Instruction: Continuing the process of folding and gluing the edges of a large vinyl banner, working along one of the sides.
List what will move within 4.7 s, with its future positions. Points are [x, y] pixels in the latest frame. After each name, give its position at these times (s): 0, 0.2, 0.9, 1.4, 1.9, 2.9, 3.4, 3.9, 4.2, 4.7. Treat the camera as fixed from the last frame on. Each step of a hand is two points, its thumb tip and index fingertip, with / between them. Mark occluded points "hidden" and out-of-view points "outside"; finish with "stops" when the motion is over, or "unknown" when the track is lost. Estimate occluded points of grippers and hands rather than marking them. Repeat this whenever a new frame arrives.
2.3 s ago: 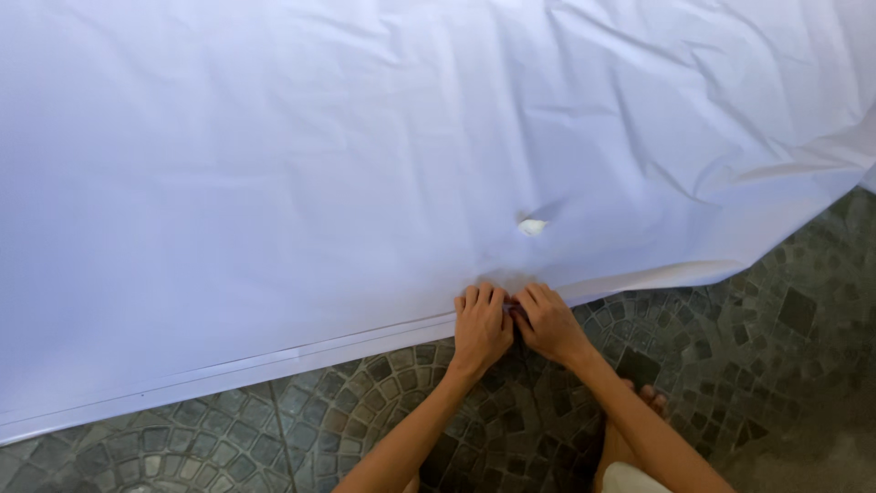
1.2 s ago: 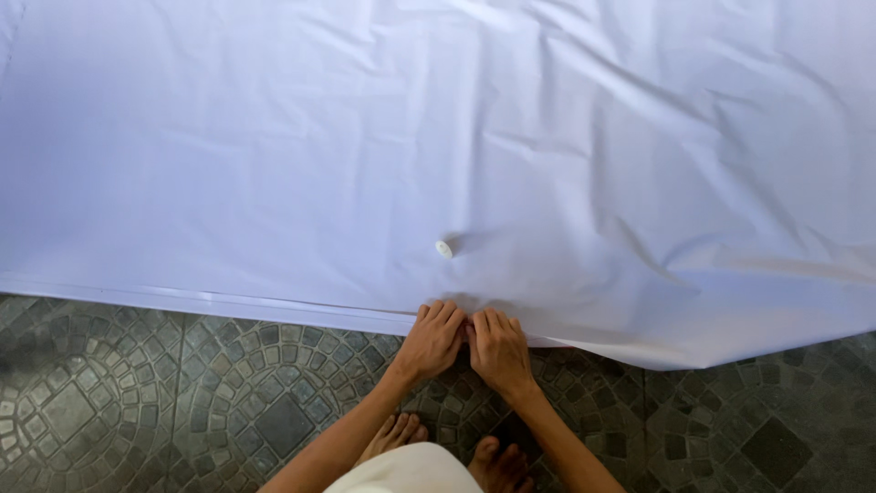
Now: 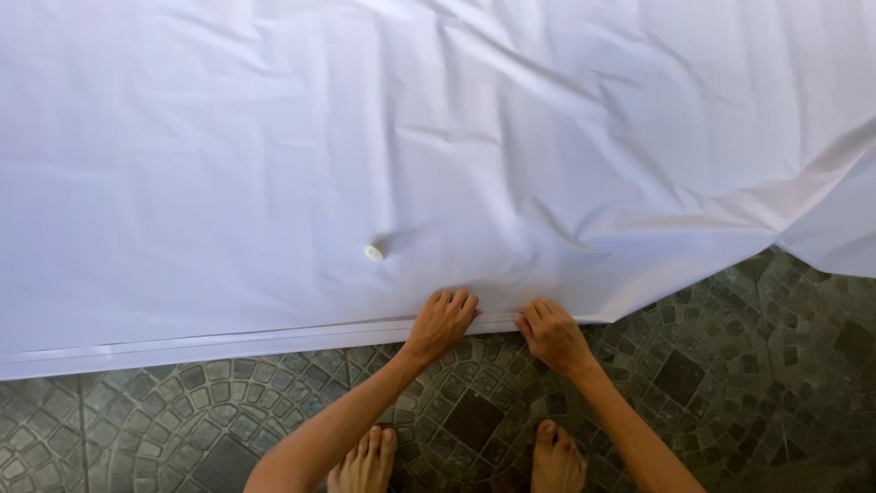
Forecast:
large white vinyl banner: [411, 157] [425, 162] [472, 182] [476, 177] [468, 180] [595, 160] [588, 159] [602, 160] [601, 162] [584, 159]
left hand: [478, 311]/[469, 308] [504, 320]/[495, 312] [543, 325]/[528, 332] [542, 324]/[526, 332] [571, 307]/[556, 311] [630, 320]/[659, 315] [654, 324]/[683, 316] [650, 320]/[683, 316] [657, 312]/[693, 313] [656, 314]/[685, 314]
right hand: [516, 320]/[526, 317] [531, 318]/[538, 315] [601, 311]/[615, 315] [708, 289]/[712, 268] [651, 286]/[647, 286] [694, 307]/[677, 296] [692, 310]/[688, 311] [725, 311]/[710, 297] [738, 293]/[732, 279] [737, 304]/[729, 286]

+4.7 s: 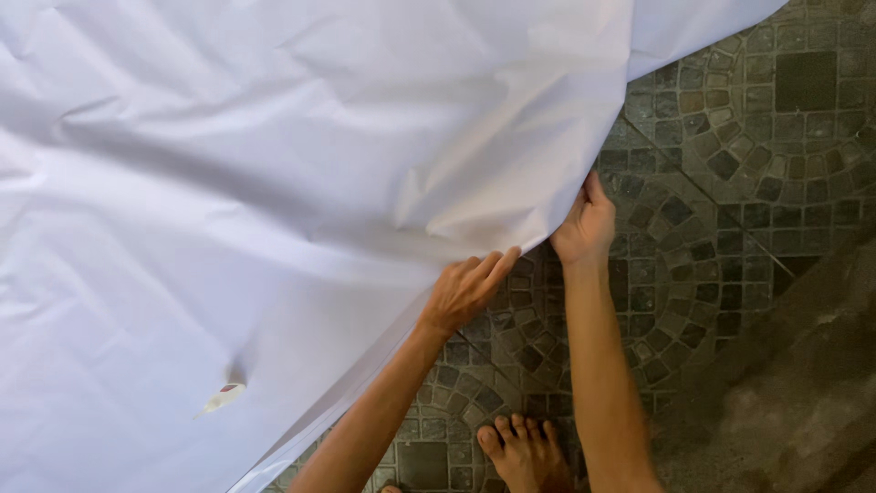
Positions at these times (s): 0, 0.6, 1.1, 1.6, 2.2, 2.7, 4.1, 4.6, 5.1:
large white vinyl banner: [287, 185] [323, 149] [347, 122] [366, 111] [360, 124] [327, 138] [161, 395] [144, 425] [137, 431]
left hand: [492, 268]/[518, 247] [506, 252]/[541, 231] [510, 249]/[536, 229] [516, 244]/[540, 223] [527, 256]/[553, 240] [548, 238]/[564, 222] [360, 387]/[359, 394] [347, 383]/[348, 389] [328, 405]/[307, 379]
right hand: [593, 169]/[573, 155] [591, 164]/[577, 151] [622, 124]/[600, 108] [676, 127]/[667, 125] [625, 157]/[642, 161] [622, 175]/[683, 154] [451, 302]/[466, 287] [412, 330]/[422, 320] [401, 333]/[407, 318]

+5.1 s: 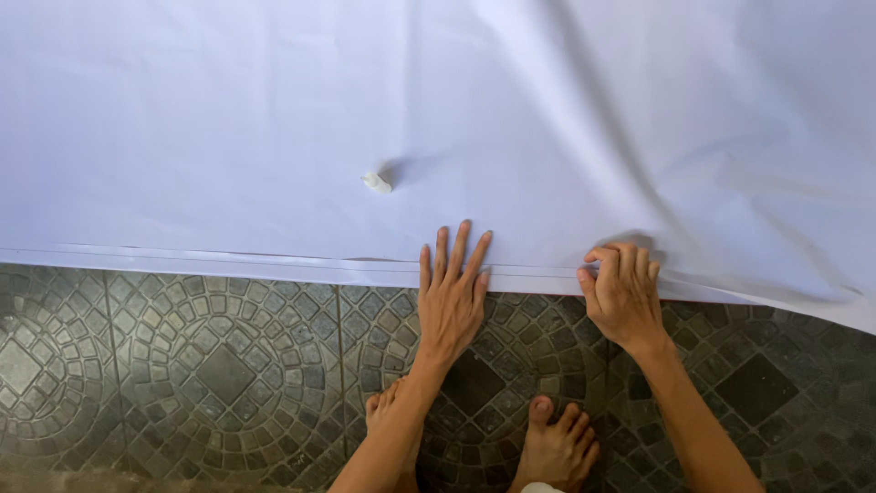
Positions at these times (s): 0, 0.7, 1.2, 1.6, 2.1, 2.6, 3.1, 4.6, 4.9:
large white vinyl banner: [445, 140] [445, 136] [505, 140] [487, 144] [404, 132] [404, 132] [404, 132] [275, 93] [261, 100]
small white glue bottle: [378, 181] [378, 181] [378, 181] [378, 181] [378, 181] [378, 181] [378, 181] [377, 185] [371, 230]
left hand: [484, 270]/[488, 232] [498, 273]/[497, 231] [516, 276]/[505, 230] [517, 277]/[503, 230] [403, 263]/[399, 224] [394, 309]/[404, 254] [382, 291]/[396, 257] [356, 271]/[349, 259] [348, 271]/[344, 268]
right hand: [580, 271]/[594, 264] [583, 277]/[594, 260] [532, 294]/[532, 250] [552, 297]/[574, 250] [501, 322]/[499, 274] [502, 324]/[498, 277] [497, 322]/[495, 273] [363, 192]/[365, 179] [368, 235]/[354, 221]

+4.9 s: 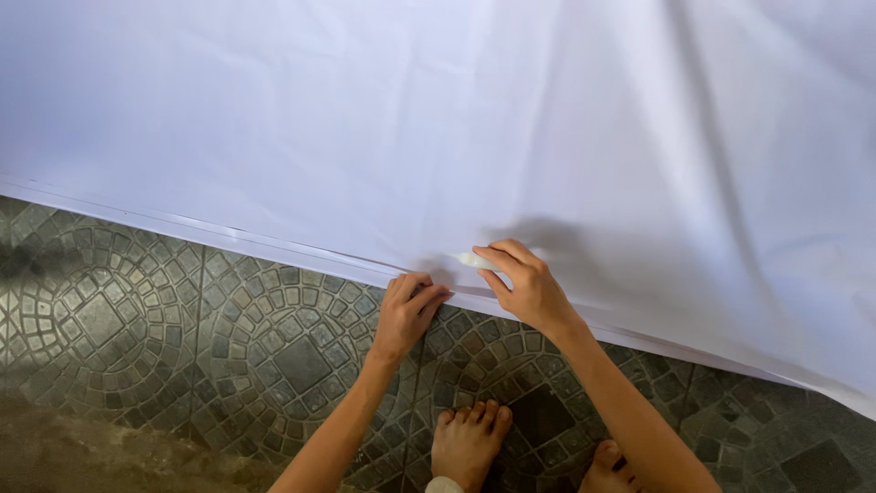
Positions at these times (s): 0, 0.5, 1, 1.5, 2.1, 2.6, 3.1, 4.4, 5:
large white vinyl banner: [472, 151] [461, 161] [473, 170] [495, 176] [500, 173] [501, 179] [499, 174] [499, 169] [485, 167]
small white glue bottle: [479, 260] [474, 290] [511, 303] [560, 306] [599, 244] stops
left hand: [447, 294]/[444, 291] [443, 294]/[441, 290] [445, 293]/[442, 290] [447, 295]/[445, 286] [470, 299]/[469, 288] [470, 295]/[464, 277] [468, 291]/[456, 277] [493, 291]/[479, 252] [435, 320]/[450, 286]
right hand: [482, 267]/[474, 252] [473, 296]/[465, 288] [509, 311]/[505, 305] [564, 312]/[557, 302] [595, 249]/[599, 238] [539, 313]/[553, 306] [539, 298]/[554, 303] [498, 355]/[499, 308] [542, 361]/[538, 318]

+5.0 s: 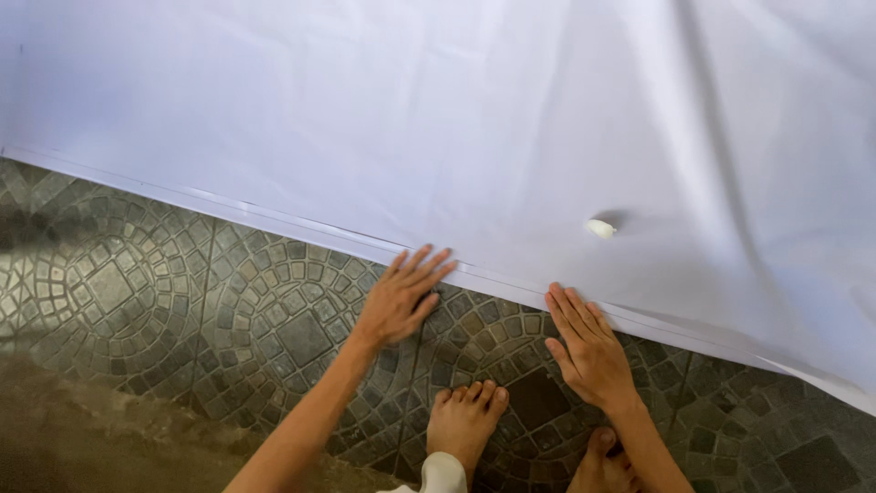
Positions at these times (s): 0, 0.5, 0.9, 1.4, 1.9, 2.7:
large white vinyl banner: [486, 148] [486, 148] [544, 147] [588, 156] [602, 162] [654, 168]
left hand: [441, 294]/[458, 262] [445, 297]/[451, 261] [538, 316]/[553, 286] [568, 322]/[576, 301] [596, 301]/[593, 294] [721, 378]/[754, 342]
right hand: [545, 339]/[543, 297] [555, 332]/[554, 298] [592, 321]/[606, 301] [624, 327]/[635, 323] [735, 328]/[748, 330] [813, 351]/[829, 355]

